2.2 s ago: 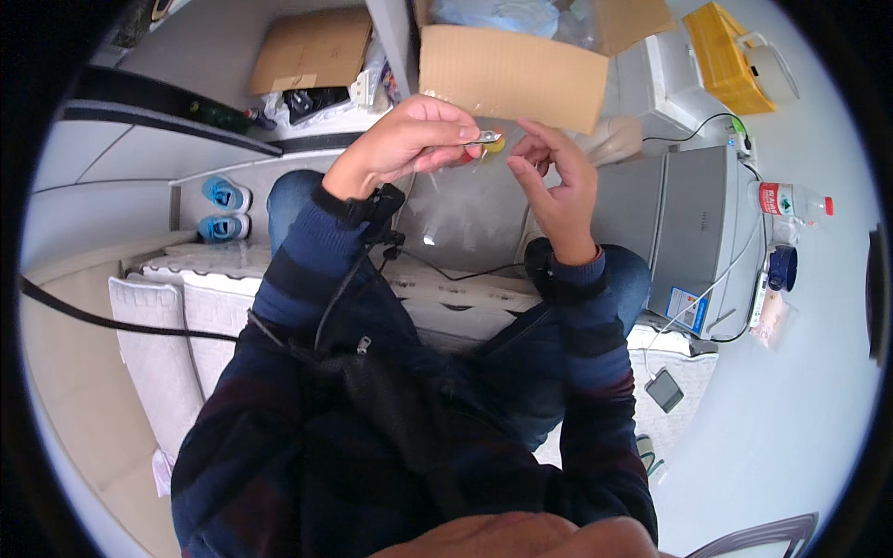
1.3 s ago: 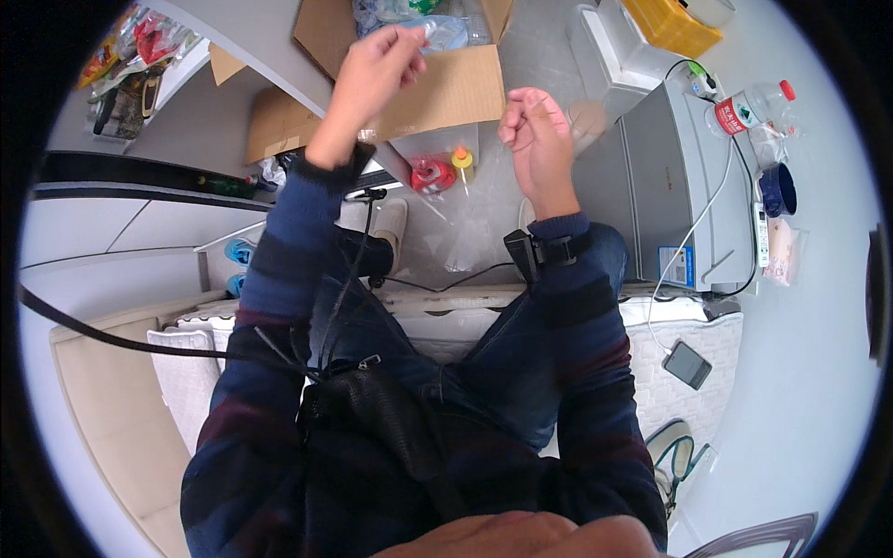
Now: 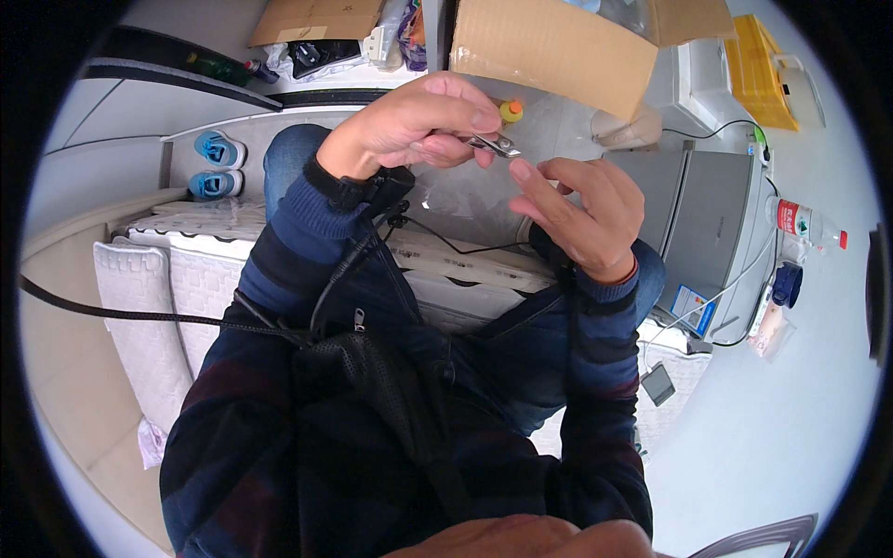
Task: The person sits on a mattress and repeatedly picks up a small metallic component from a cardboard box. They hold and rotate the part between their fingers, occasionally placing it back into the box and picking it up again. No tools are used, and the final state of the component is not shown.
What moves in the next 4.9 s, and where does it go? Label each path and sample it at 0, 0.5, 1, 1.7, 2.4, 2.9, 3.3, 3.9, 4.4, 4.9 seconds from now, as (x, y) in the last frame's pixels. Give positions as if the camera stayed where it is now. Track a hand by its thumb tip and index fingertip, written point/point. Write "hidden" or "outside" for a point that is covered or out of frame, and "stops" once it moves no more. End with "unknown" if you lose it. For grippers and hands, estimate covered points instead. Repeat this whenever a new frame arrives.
silver metal nail clipper: (494, 144) (491, 148) (484, 154) (466, 216) (556, 18) outside (596, 101) (551, 97) stops
left hand: (487, 119)/(496, 143) (481, 128)/(485, 145) (480, 138)/(484, 153) (473, 204)/(452, 218) outside outside (585, 99)/(596, 107) (533, 97)/(545, 99) stops
right hand: (517, 201)/(514, 166) (517, 200)/(514, 165) (512, 203)/(507, 173) (495, 281)/(489, 259) (662, 130)/(633, 107) (707, 152)/(694, 128) (622, 161)/(625, 149) (568, 152)/(569, 134) (574, 154)/(578, 140) (571, 150)/(578, 135)

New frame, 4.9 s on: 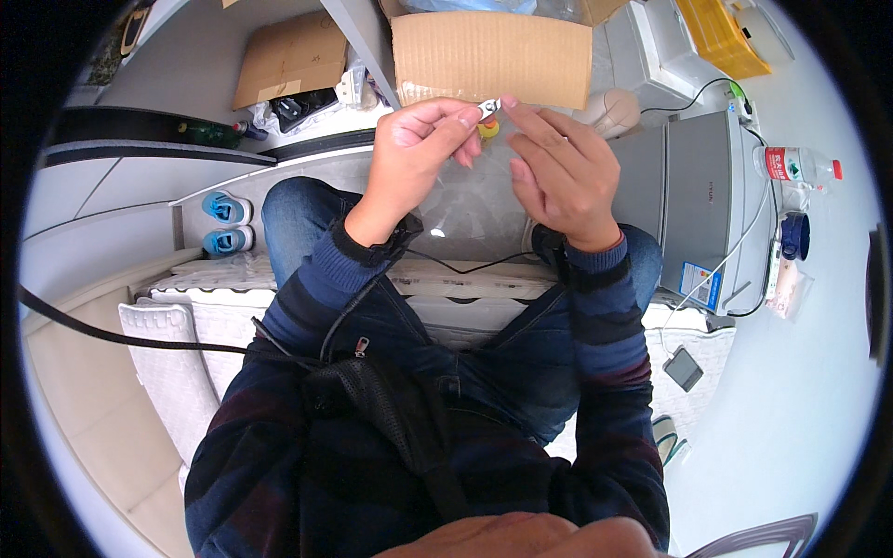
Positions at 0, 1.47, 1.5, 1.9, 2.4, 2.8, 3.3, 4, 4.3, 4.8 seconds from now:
silver metal nail clipper: (486, 109) (483, 108) (483, 108) (469, 109) (475, 113) (477, 115) (476, 116) (477, 117) (474, 119) (473, 129)
left hand: (470, 112)/(486, 118) (469, 109)/(484, 120) (469, 108)/(484, 120) (458, 105)/(474, 121) (461, 107)/(477, 126) (464, 110)/(479, 127) (464, 108)/(480, 126) (465, 108)/(477, 128) stops
right hand: (516, 154)/(518, 138) (520, 150)/(519, 137) (520, 150)/(519, 138) (520, 154)/(518, 143) (516, 158)/(514, 143) (517, 160)/(516, 145) (509, 160)/(508, 142) (507, 158)/(507, 141) (510, 161)/(508, 143) (514, 174)/(516, 154)

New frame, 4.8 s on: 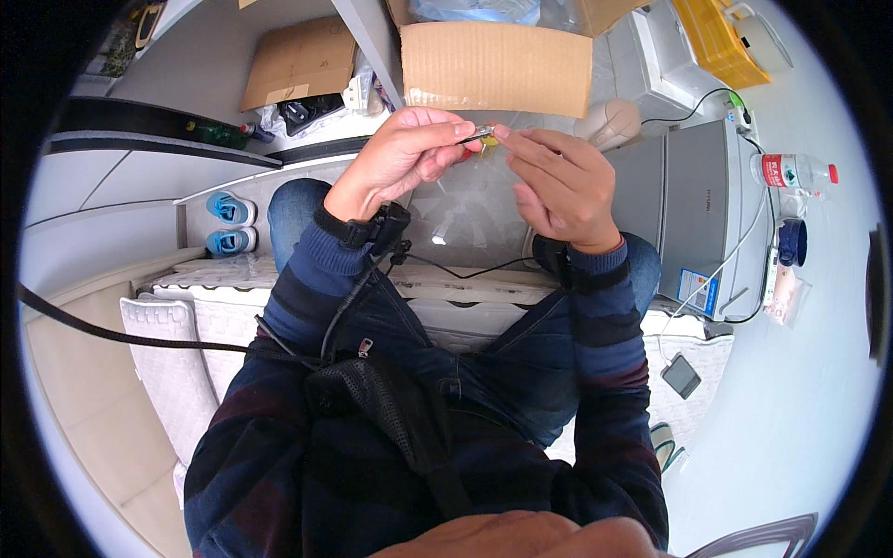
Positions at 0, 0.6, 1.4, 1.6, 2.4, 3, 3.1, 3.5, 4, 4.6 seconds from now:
silver metal nail clipper: (477, 135) (477, 133) (467, 144) (465, 150) (470, 148) (464, 156) (464, 155) (486, 19) outside (472, 131)
left hand: (465, 122)/(478, 141) (467, 121)/(477, 142) (457, 132)/(466, 150) (457, 130)/(463, 152) (465, 130)/(473, 150) (455, 141)/(466, 151) (453, 139)/(465, 151) (479, 13)/(488, 32) outside (466, 103)/(462, 140)
right hand: (516, 179)/(517, 159) (512, 177)/(513, 157) (514, 191)/(512, 167) (514, 199)/(511, 172) (508, 193)/(510, 171) (514, 202)/(506, 177) (522, 208)/(505, 181) (572, 165)/(547, 145) (624, 133)/(599, 119) (516, 207)/(502, 171)

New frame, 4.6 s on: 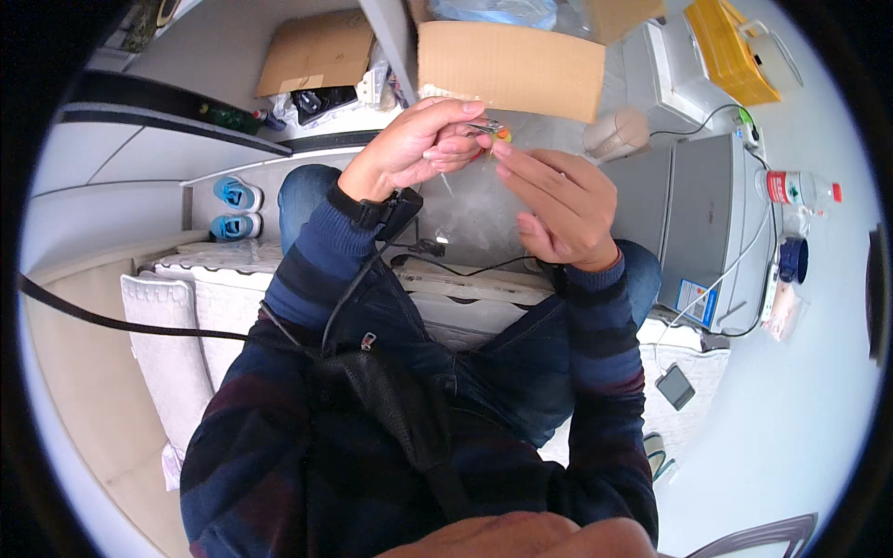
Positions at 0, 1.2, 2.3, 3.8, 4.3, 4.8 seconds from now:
silver metal nail clipper: (483, 128) (464, 145) (463, 156) hidden outside (563, 89)
left hand: (478, 100)/(473, 136) (467, 125)/(469, 152) (463, 139)/(468, 152) outside outside (553, 99)/(557, 73)
right hand: (520, 204)/(510, 167) (500, 204)/(496, 172) (497, 213)/(494, 182) (657, 140)/(609, 126) (668, 137)/(628, 123) (635, 126)/(615, 111)

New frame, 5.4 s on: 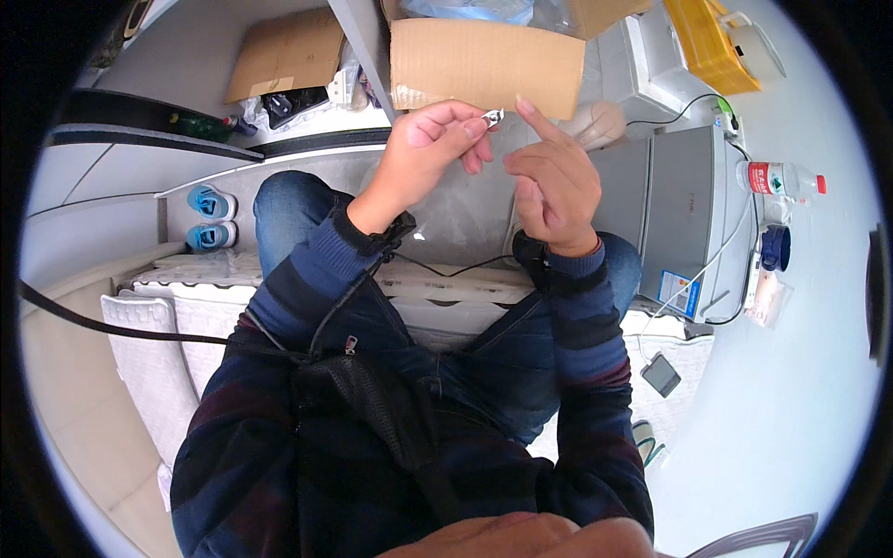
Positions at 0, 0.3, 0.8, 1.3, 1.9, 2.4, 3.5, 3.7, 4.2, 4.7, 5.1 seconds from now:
silver metal nail clipper: (490, 119) (473, 111) (470, 115) (447, 105) (449, 107) (441, 104) (414, 86) (422, 87) (473, 104) (479, 114) (474, 115)
left hand: (476, 120)/(490, 127) (459, 114)/(475, 123) (455, 115)/(475, 125) (429, 96)/(462, 113) (427, 97)/(466, 116) (417, 91)/(457, 110) (401, 74)/(423, 99) (408, 77)/(428, 104) (462, 107)/(478, 112) (466, 120)/(478, 116) (461, 120)/(476, 117)
right hand: (519, 168)/(518, 167) (497, 174)/(493, 168) (496, 171)/(496, 167) (496, 174)/(484, 133) (496, 164)/(484, 121) (480, 173)/(466, 132) (600, 127)/(592, 160) (604, 126)/(592, 160) (522, 155)/(524, 163) (482, 167)/(488, 168) (475, 168)/(489, 176)

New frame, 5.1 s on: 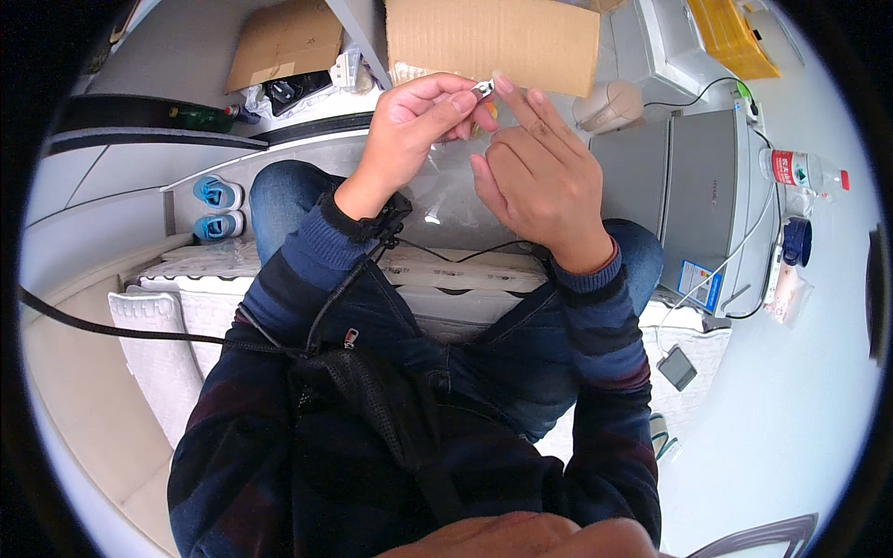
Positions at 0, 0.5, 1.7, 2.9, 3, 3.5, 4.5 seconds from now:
silver metal nail clipper: (480, 91) (478, 93) (482, 89) (479, 93) (480, 96) (483, 97) (473, 107)
left hand: (465, 96)/(483, 93) (461, 96)/(487, 100) (469, 96)/(487, 98) (467, 96)/(484, 109) (465, 95)/(478, 112) (469, 96)/(481, 112) (458, 101)/(468, 118)
right hand: (482, 149)/(498, 157) (490, 152)/(506, 161) (485, 151)/(498, 152) (492, 150)/(498, 154) (497, 151)/(504, 155) (497, 151)/(507, 157) (504, 166)/(515, 170)

